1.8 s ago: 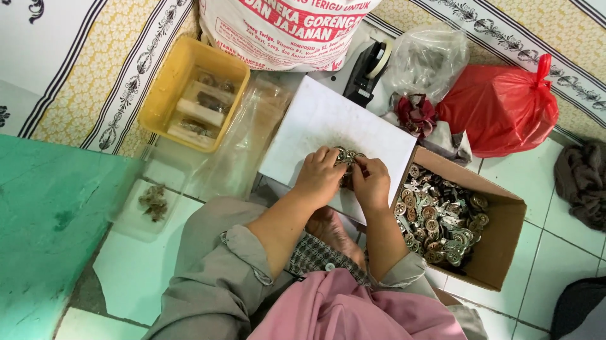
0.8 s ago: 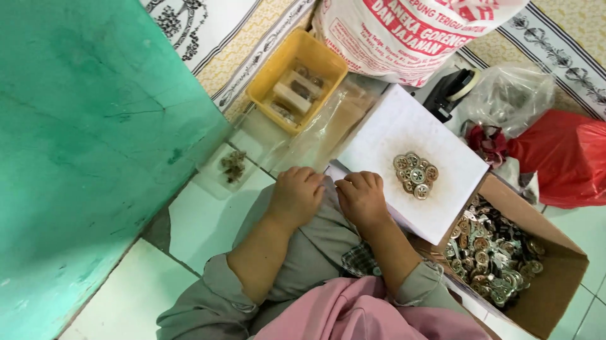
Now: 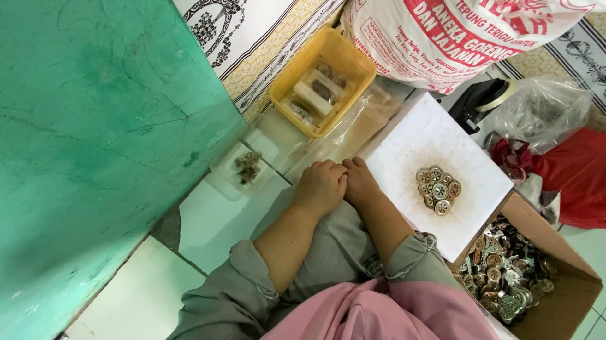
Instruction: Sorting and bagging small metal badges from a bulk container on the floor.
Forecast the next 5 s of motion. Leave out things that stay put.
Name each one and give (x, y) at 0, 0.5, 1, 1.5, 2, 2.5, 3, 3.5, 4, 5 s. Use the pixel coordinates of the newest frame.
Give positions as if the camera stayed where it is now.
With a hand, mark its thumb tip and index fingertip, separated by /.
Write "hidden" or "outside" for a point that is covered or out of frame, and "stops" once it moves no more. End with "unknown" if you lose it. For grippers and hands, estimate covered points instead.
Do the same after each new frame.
small clear plastic bag: hidden (350, 174) (354, 195) (369, 255) outside (471, 339) outside outside outside (494, 303)
left hand: (345, 175)/(345, 171) (341, 180)/(340, 171) (355, 206)/(343, 183) (345, 260)/(341, 256) outside (456, 335)/(448, 332) outside/(481, 324) outside (516, 336)/outside (484, 287)/(506, 275)
right hand: (340, 181)/(341, 181) (364, 170)/(361, 162) (370, 189)/(372, 190) (395, 265)/(406, 271) outside outside outside outside (433, 231)/(442, 220) (512, 310)/(522, 320)

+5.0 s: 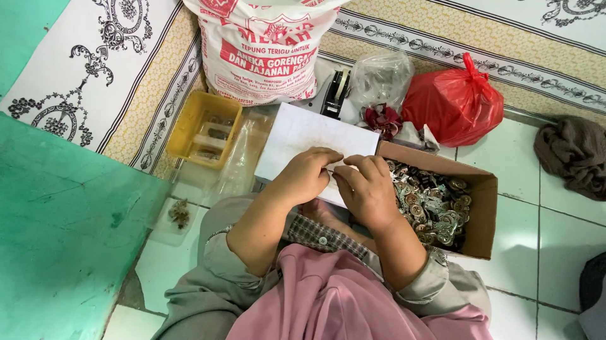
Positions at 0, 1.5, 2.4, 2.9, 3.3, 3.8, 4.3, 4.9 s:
small clear plastic bag: (331, 175) (319, 175) (329, 180) (317, 167) (324, 172) (315, 174) (318, 184) (312, 185)
round metal badge: hidden hidden hidden hidden (338, 155) (339, 156) (339, 168) hidden
left hand: (325, 170)/(340, 156) (299, 169)/(318, 156) (311, 172)/(330, 162) (294, 160)/(312, 148) (300, 173)/(321, 159) (297, 168)/(313, 158) (304, 179)/(319, 169) (293, 179)/(310, 168)
right hand: (337, 169)/(335, 168) (327, 168)/(325, 161) (356, 178)/(355, 174) (347, 162)/(348, 159) (338, 159)/(339, 151) (337, 162)/(341, 152) (349, 172)/(351, 165) (341, 170)/(344, 166)

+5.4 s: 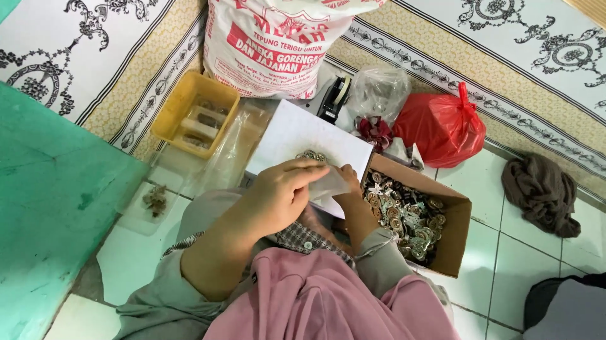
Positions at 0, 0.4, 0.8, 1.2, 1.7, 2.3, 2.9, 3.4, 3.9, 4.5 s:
small clear plastic bag: (328, 186) (318, 189) (319, 189) (324, 185) (322, 179) (321, 179) (323, 188) (338, 181) (332, 179) (333, 174)
round metal badge: hidden (334, 165) (323, 179) hidden hidden hidden hidden hidden hidden hidden
round metal badge: hidden hidden hidden hidden hidden hidden hidden hidden (319, 155) (355, 149)
left hand: (305, 181)/(328, 169) (302, 185)/(319, 173) (309, 183)/(320, 173) (307, 182)/(327, 169) (307, 163)/(327, 149) (301, 170)/(311, 177) (308, 179)/(318, 173) (320, 176)/(339, 165) (311, 174)/(330, 158) (316, 171)/(332, 156)
right hand: (332, 161)/(336, 168) (340, 171)/(342, 165) (328, 179)/(328, 176) (343, 179)/(347, 172) (314, 177)/(318, 177) (319, 181)/(323, 169) (340, 187)/(345, 187) (357, 172)/(357, 169) (316, 162)/(321, 152) (359, 153)/(366, 150)

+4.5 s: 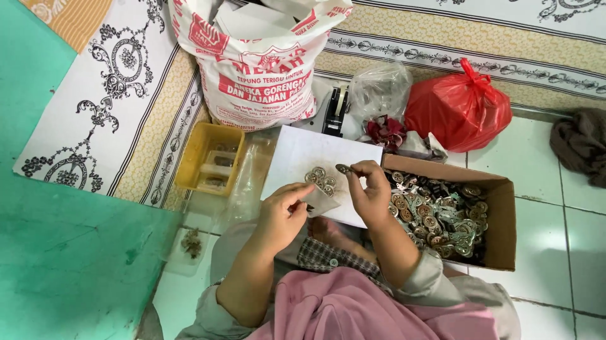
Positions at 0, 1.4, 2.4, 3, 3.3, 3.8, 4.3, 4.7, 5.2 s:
small clear plastic bag: (320, 202) (334, 209) (342, 218) (326, 203) (332, 211) (327, 210) (323, 212) (332, 211) (328, 205)
left hand: (303, 204)/(314, 186) (314, 206)/(326, 190) (320, 215)/(335, 196) (305, 200)/(318, 182) (312, 210)/(322, 210) (309, 210)/(323, 202) (302, 209)/(313, 194) (312, 209)/(326, 192) (308, 201)/(320, 186)
right hand: (349, 172)/(354, 167) (334, 199)/(341, 188) (352, 187)/(353, 183) (338, 190)/(340, 179) (334, 192)/(342, 183) (353, 192)/(360, 190) (348, 177)/(348, 177) (330, 185)/(331, 179) (321, 180)/(324, 173)

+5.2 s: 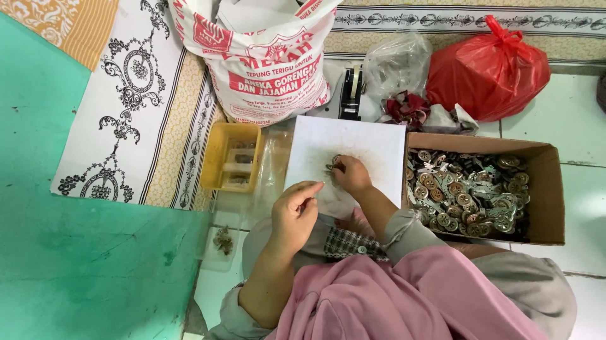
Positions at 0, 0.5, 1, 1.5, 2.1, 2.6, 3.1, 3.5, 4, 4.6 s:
small clear plastic bag: (333, 203) (328, 210) (359, 211) (332, 206) (330, 199) (345, 199) (326, 199) (334, 199) (345, 225) (330, 247)
round metal badge: (336, 166) (325, 188) hidden hidden hidden hidden hidden hidden hidden hidden
round metal badge: hidden hidden (346, 179) (347, 175) (333, 234) hidden hidden hidden hidden hidden
round metal badge: hidden (339, 162) (339, 162) (339, 162) (339, 162) (339, 162) (341, 161) (342, 186) hidden hidden
left hand: (313, 201)/(323, 184) (323, 193)/(332, 175) (335, 204)/(351, 187) (312, 207)/(322, 189) (312, 197)/(320, 179) (322, 199)/(334, 181) (306, 201)/(314, 183) (315, 199)/(322, 181) (330, 216)/(339, 200) (319, 243)/(310, 206)
right hand: (334, 171)/(336, 164) (352, 180)/(354, 175) (349, 171)/(350, 165) (340, 177)/(346, 167) (333, 185)/(333, 176) (349, 162)/(350, 158) (343, 164)/(345, 155) (350, 182)/(344, 176) (357, 229)/(358, 227) (350, 249)/(351, 251)

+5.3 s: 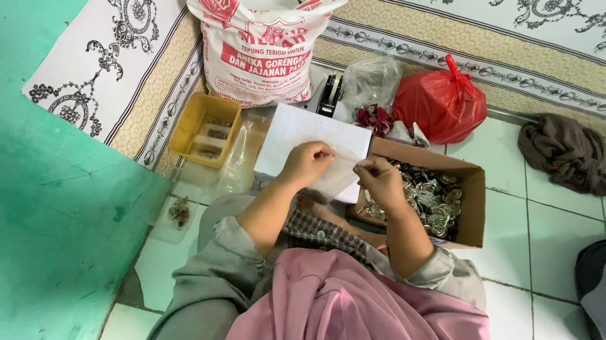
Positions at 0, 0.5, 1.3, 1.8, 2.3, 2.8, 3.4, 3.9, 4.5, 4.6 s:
small clear plastic bag: (335, 176) (338, 155) (332, 163) (332, 163) (335, 163) (334, 163) (339, 162) (337, 163) stops
left hand: (330, 160)/(330, 156) (325, 162)/(325, 161) (330, 165)/(335, 148) (329, 173)/(333, 154) (329, 180)/(334, 160) (314, 210)/(328, 180) (323, 193)/(328, 187) (324, 188)/(322, 187) stops
right hand: (358, 171)/(360, 165) (350, 169)/(350, 168) (332, 170)/(337, 154) (332, 173)/(338, 155) (332, 211)/(334, 182) (338, 214)/(334, 187) (339, 200)/(340, 196) (340, 194)/(345, 195) stops

